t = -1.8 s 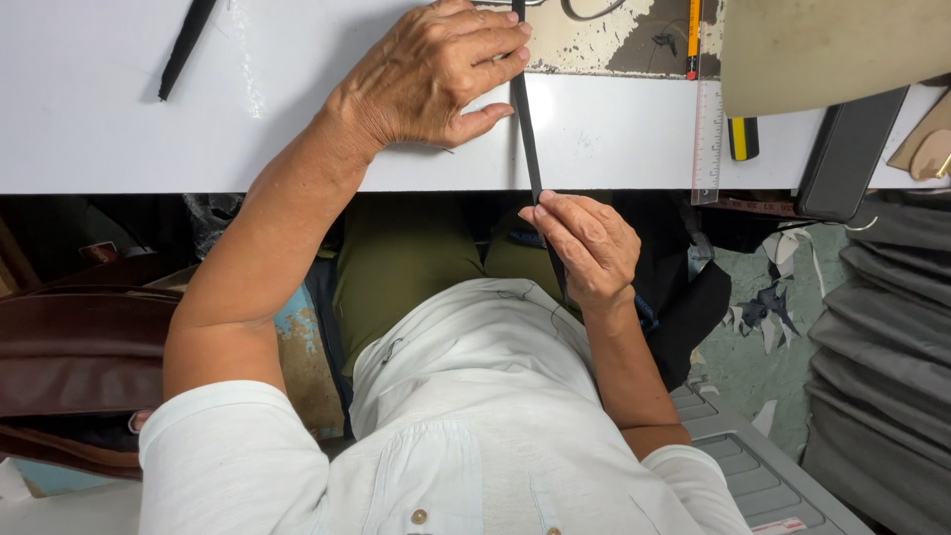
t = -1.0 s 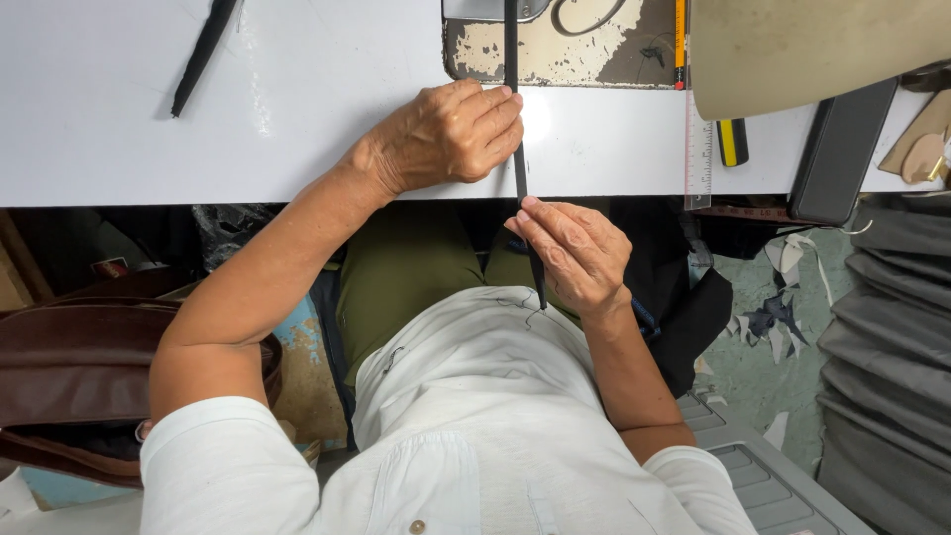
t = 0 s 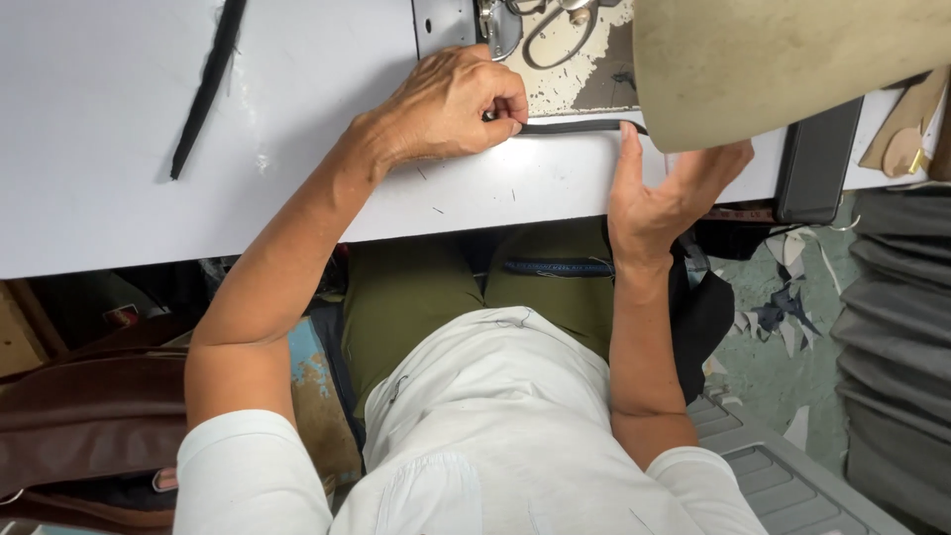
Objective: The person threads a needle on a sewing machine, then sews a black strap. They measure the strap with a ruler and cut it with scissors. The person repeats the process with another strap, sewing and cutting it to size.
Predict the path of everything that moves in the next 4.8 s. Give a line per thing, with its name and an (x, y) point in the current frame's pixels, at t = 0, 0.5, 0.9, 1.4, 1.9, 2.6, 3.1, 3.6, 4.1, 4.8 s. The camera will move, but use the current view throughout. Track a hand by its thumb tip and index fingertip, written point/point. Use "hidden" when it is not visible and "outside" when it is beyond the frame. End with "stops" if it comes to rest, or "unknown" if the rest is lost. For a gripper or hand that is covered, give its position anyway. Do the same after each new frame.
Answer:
narrow black fabric strap: (547, 128) (519, 132) (519, 117) (528, 113) (530, 113) (528, 113) (531, 111) (535, 114) (531, 120) (523, 110)
left hand: (509, 121)/(511, 128) (501, 120)/(524, 122) (486, 112)/(525, 111) (508, 112)/(513, 111) (523, 117)/(515, 118) (514, 114)/(525, 113) (516, 115)/(517, 115) (526, 115)/(525, 113) (530, 124)/(524, 120) (515, 116)/(511, 113)
right hand: (628, 115)/(697, 104) (539, 144)/(544, 140) (573, 111)/(589, 126) (579, 117)/(576, 121) (554, 124)/(552, 123) (549, 124)/(543, 118) (563, 120)/(557, 120) (556, 120)/(551, 122) (552, 129)/(545, 125) (554, 128)/(552, 120)

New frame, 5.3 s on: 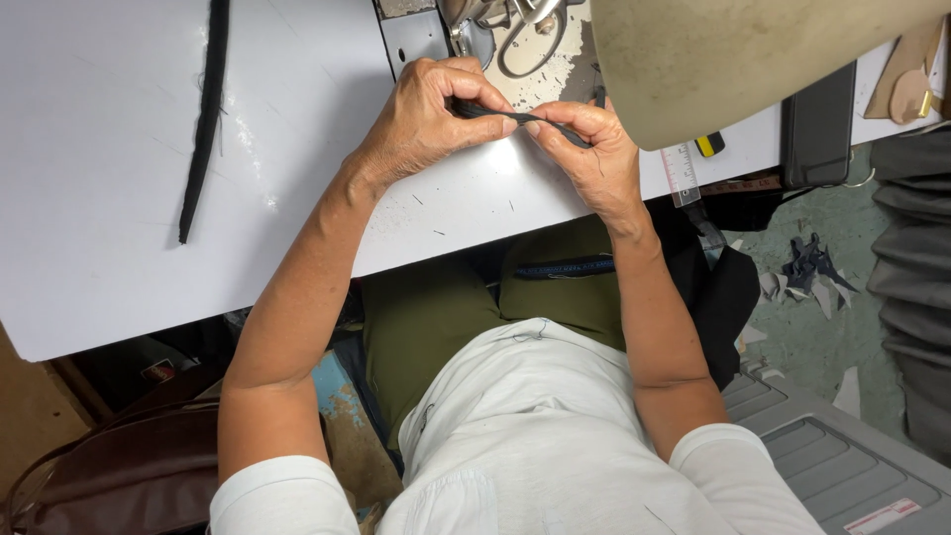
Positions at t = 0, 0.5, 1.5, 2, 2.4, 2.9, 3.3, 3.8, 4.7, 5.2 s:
narrow black fabric strap: (513, 116) (506, 119) (510, 117) (494, 114) (501, 121) (501, 146) (487, 170) (445, 150) (426, 136) (428, 137)
left hand: (513, 124)/(511, 124) (495, 119)/(507, 116) (507, 122)/(513, 116) (505, 121)/(508, 119) (500, 124)/(502, 121) (481, 99)/(470, 141) (476, 152)/(487, 156) (438, 158)/(426, 148) (397, 165)/(382, 164) (398, 142)/(378, 153)
right hand: (533, 128)/(534, 116) (531, 126)/(528, 123) (530, 132)/(532, 125) (523, 121)/(520, 99) (541, 128)/(526, 127) (528, 166)/(523, 158) (524, 322)/(513, 271) (447, 166)/(434, 139) (447, 125)/(440, 134) (441, 129)/(461, 136)

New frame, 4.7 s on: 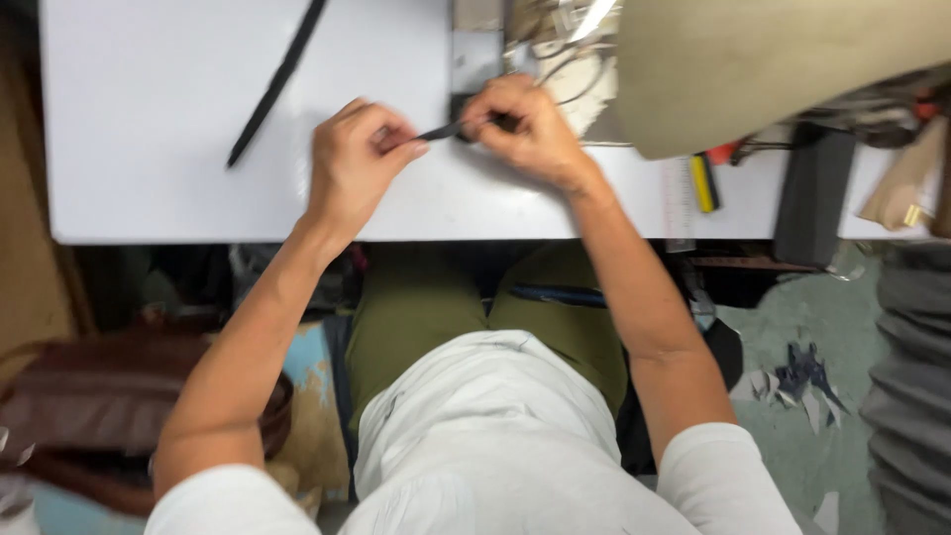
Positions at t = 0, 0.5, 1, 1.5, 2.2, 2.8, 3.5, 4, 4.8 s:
left hand: (423, 149)/(410, 143) (429, 132)/(410, 136) (431, 127)/(429, 126) (449, 136)/(425, 138) (447, 124)/(444, 131) (452, 128)/(451, 131) (442, 125)/(426, 128) (444, 125)/(447, 132) (444, 123)/(443, 127)

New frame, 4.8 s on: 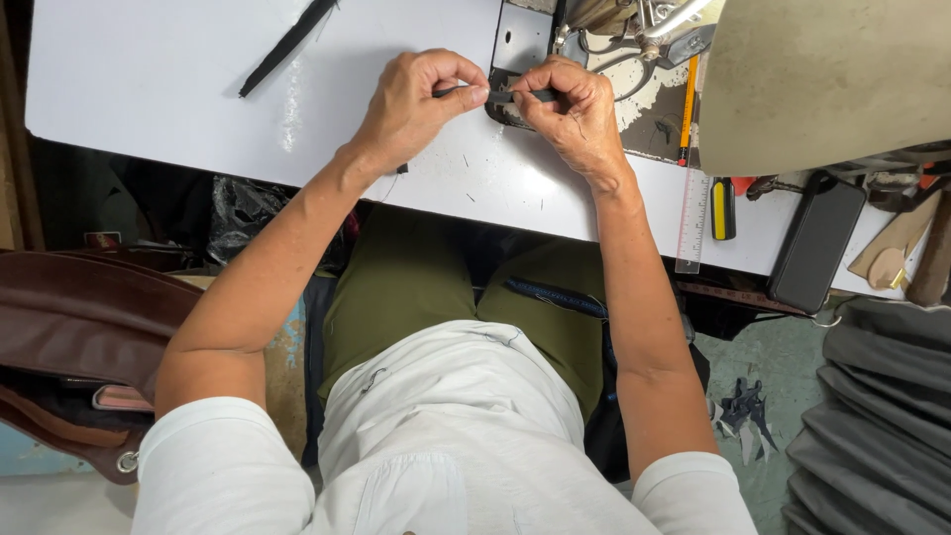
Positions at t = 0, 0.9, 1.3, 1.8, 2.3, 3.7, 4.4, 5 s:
left hand: (488, 93)/(486, 98) (481, 109)/(468, 101) (471, 95)/(464, 96) (492, 112)/(467, 103) (491, 97)/(490, 95) (502, 96)/(499, 93) (495, 93)/(498, 88) (489, 91)/(485, 92)

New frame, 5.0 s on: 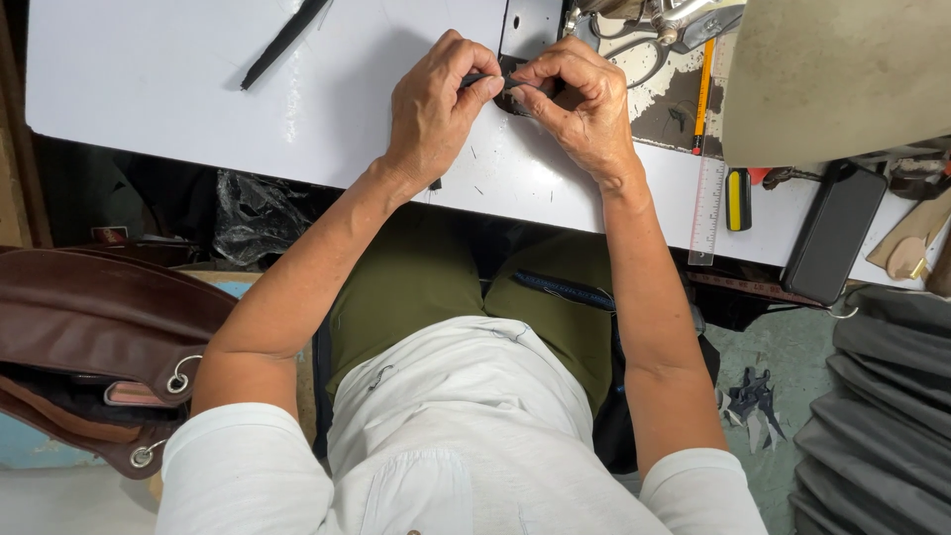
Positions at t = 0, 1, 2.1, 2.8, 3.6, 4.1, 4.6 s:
narrow black fabric strap: (511, 83) (520, 83) (519, 87) (513, 97) (524, 99) (512, 96) (512, 96)
left hand: (495, 79)/(491, 81) (499, 76)/(493, 90) (498, 95)/(505, 94) (496, 110)/(503, 105) (507, 103)/(507, 109) (481, 104)/(489, 104) (496, 102)/(491, 107)
right hand: (512, 90)/(518, 84) (531, 89)/(525, 88) (521, 97)/(518, 90) (507, 106)/(517, 105) (519, 108)/(517, 100) stops

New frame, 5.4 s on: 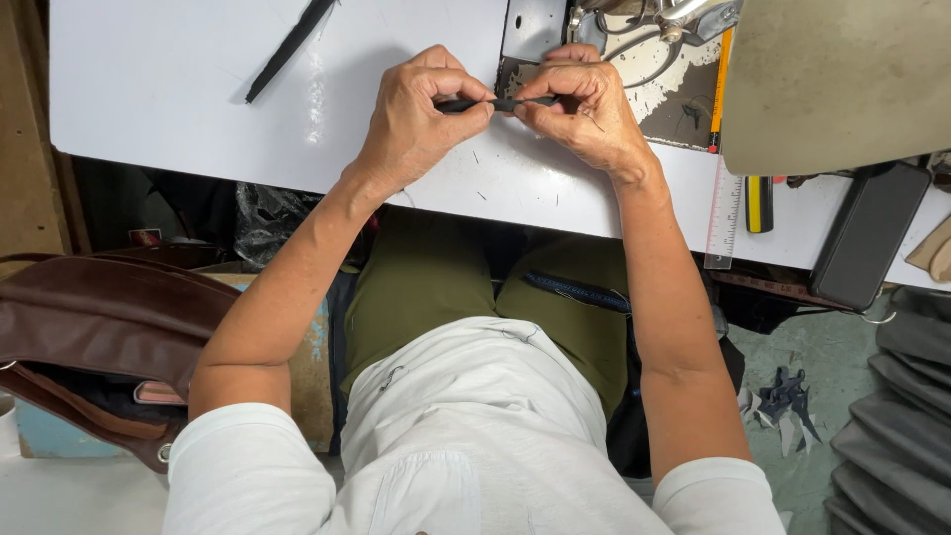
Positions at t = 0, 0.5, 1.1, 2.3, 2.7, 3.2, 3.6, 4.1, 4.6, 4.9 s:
narrow black fabric strap: (508, 104) (514, 106) (508, 113) (554, 121) (550, 126) (549, 128) (548, 124) (553, 118) (554, 109) (554, 107)
left hand: (489, 108)/(494, 109) (502, 106)/(489, 123) (498, 123)/(494, 127) (537, 121)/(523, 138) (563, 88)/(569, 53) (563, 95)/(567, 63) (564, 94)/(568, 63) (564, 94)/(570, 61) (566, 86)/(568, 60) (567, 85)/(570, 58)
right hand: (517, 109)/(513, 103) (530, 108)/(513, 118) (513, 104)/(523, 120) (546, 166)/(539, 151) (546, 173)/(536, 167) (543, 175)/(535, 170) (540, 166)/(533, 161) (546, 156)/(538, 150) (548, 142)/(541, 134) (550, 133)/(545, 125)

